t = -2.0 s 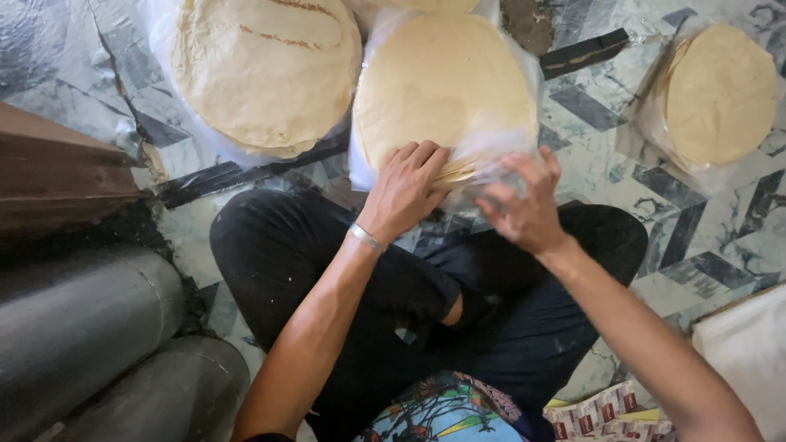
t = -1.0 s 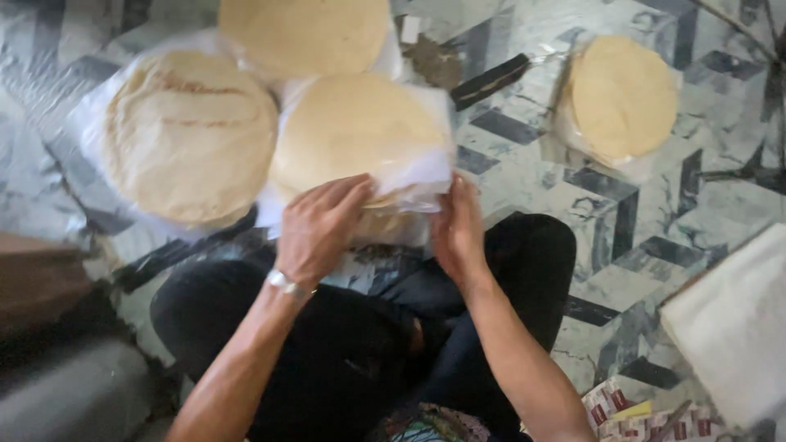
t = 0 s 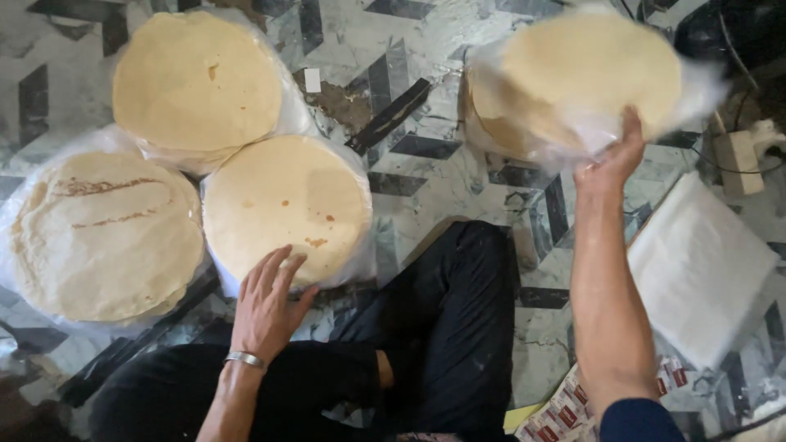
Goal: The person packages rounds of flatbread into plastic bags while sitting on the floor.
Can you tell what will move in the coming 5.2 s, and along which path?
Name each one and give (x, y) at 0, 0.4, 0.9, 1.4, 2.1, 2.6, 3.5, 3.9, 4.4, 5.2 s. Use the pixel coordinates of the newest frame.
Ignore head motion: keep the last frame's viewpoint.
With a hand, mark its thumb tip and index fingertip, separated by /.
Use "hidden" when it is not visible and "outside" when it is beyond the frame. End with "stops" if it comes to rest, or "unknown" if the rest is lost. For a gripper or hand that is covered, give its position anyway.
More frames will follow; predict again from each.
bundle of flatbreads with plastic sheets: (592, 76) (591, 155) (576, 146) stops
left hand: (313, 290)/(301, 255) (309, 285)/(299, 255) (311, 281)/(300, 252) (334, 278)/(326, 253) (313, 260)/(307, 254) (318, 266)/(312, 255) (311, 253)/(299, 261) (310, 264)/(304, 256) (317, 274)/(305, 254) (310, 257)/(300, 254)
right hand: (625, 106)/(610, 91) (561, 181)/(550, 170) (534, 146)/(517, 151) (359, 265)/(351, 246) (352, 262)/(351, 252) (360, 254)/(362, 246) (336, 275)/(337, 247) (342, 249)/(348, 241) (340, 250)/(343, 239) (330, 268)/(337, 248)

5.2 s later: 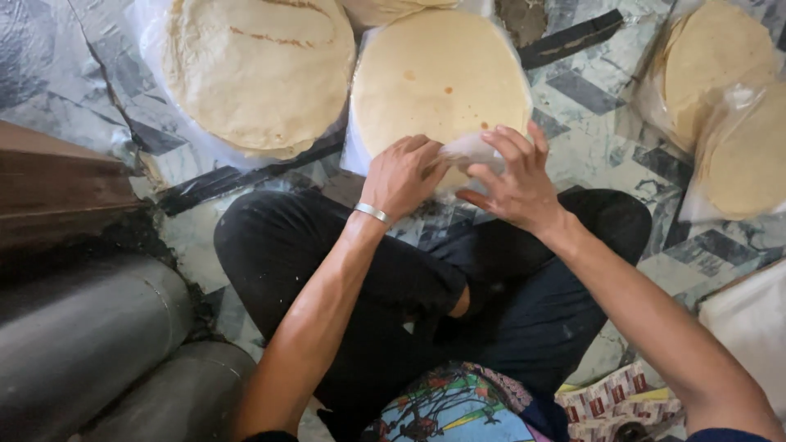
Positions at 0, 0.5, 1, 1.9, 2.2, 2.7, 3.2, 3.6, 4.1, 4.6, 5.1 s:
left hand: (446, 165)/(436, 159) (448, 161)/(434, 158) (448, 164)/(436, 161) (446, 165)/(432, 163) (449, 182)/(442, 159) (453, 180)/(438, 157) (452, 179)/(437, 157) stops
right hand: (460, 184)/(478, 166) (472, 186)/(469, 167) (472, 189)/(482, 180) (475, 184)/(482, 170) (478, 171)/(490, 164) (475, 178)/(487, 169) (474, 179)/(483, 172) (467, 184)/(472, 172) (470, 186)/(471, 173) (461, 191)/(478, 179) (471, 177)/(478, 169)

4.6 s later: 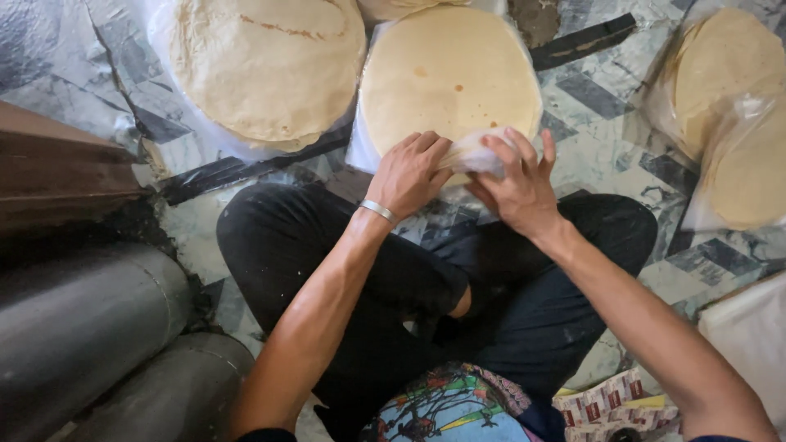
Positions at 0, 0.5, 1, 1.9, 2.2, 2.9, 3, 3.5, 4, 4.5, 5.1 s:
left hand: (450, 172)/(446, 153) (452, 176)/(446, 153) (453, 173)/(447, 153) (447, 191)/(448, 151) (445, 176)/(449, 149) (456, 174)/(445, 153) (457, 185)/(447, 151) (451, 178)/(447, 152) stops
right hand: (467, 190)/(485, 179) (478, 176)/(486, 169) (476, 185)/(481, 179) (480, 172)/(490, 167) (481, 172)/(491, 167) (478, 178)/(487, 172) (480, 178)/(492, 173) (474, 184)/(493, 180) (484, 174)/(490, 165) (479, 181)/(491, 176) (476, 181)/(481, 173)

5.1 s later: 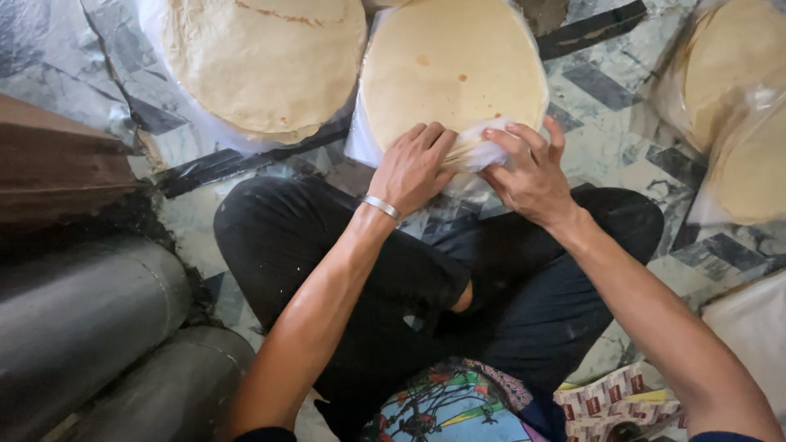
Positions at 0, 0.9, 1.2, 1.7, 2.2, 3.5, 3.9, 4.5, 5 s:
bundle of brown-spotted flatbreads with plastic sheets: (453, 80) (521, 92) (519, 95) (676, 32) (770, 152) (719, 157) stops
bundle of flatbreads with plastic sheets: hidden hidden hidden (481, 117) (481, 117) (454, 103) stops
left hand: (452, 175)/(451, 145) (471, 168)/(485, 143) (477, 170)/(490, 146) (433, 128)/(415, 84) (450, 147)/(443, 113) (454, 188)/(454, 169) (452, 150)/(443, 156) (456, 156)/(443, 165) (452, 162)/(442, 162)
right hand: (482, 176)/(487, 168) (507, 166)/(478, 146) (480, 134)/(469, 135) (686, 68)/(672, 54) (742, 196)/(736, 177) (480, 172)/(481, 165) (480, 189)/(484, 166) (479, 189)/(483, 170) (473, 191)/(480, 173)

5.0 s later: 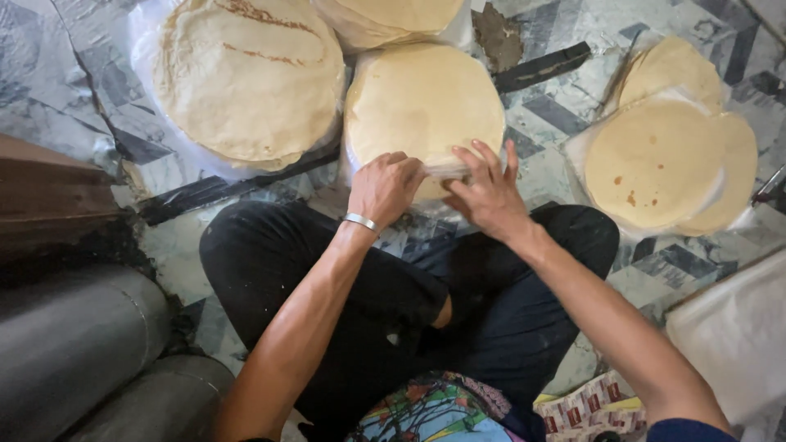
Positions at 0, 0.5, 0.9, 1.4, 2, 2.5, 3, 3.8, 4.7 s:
left hand: (425, 174)/(416, 174) (424, 174)/(414, 176) (425, 176)/(416, 175) (424, 179)/(420, 169) (428, 184)/(422, 168) (428, 183)/(421, 166) (421, 183)/(419, 167) (424, 191)/(423, 167) (422, 182)/(422, 166)
right hand: (446, 201)/(452, 184) (444, 205)/(449, 186) (440, 193)/(453, 178) (441, 199)/(453, 183) (456, 179)/(466, 175) (456, 180)/(465, 173) (450, 183)/(459, 171) (455, 188)/(462, 182) (441, 201)/(449, 186)

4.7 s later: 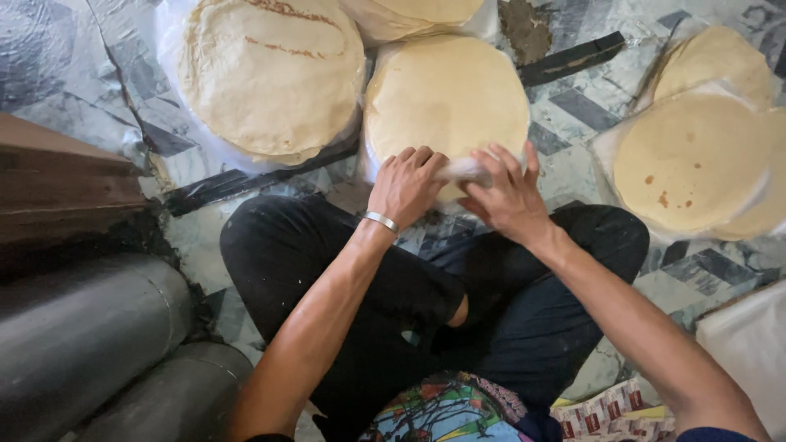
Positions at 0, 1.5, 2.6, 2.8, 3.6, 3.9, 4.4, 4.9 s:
left hand: (441, 181)/(441, 165) (438, 183)/(441, 163) (443, 189)/(442, 164) (443, 193)/(442, 163) (434, 197)/(444, 165) (432, 187)/(443, 164) (439, 193)/(444, 163) (431, 172)/(449, 143)
right hand: (460, 200)/(468, 185) (467, 191)/(480, 183) (455, 204)/(467, 189) (470, 195)/(476, 190) (472, 188)/(479, 183) (462, 198)/(474, 188) (472, 192)/(477, 188) (519, 169)/(533, 152)

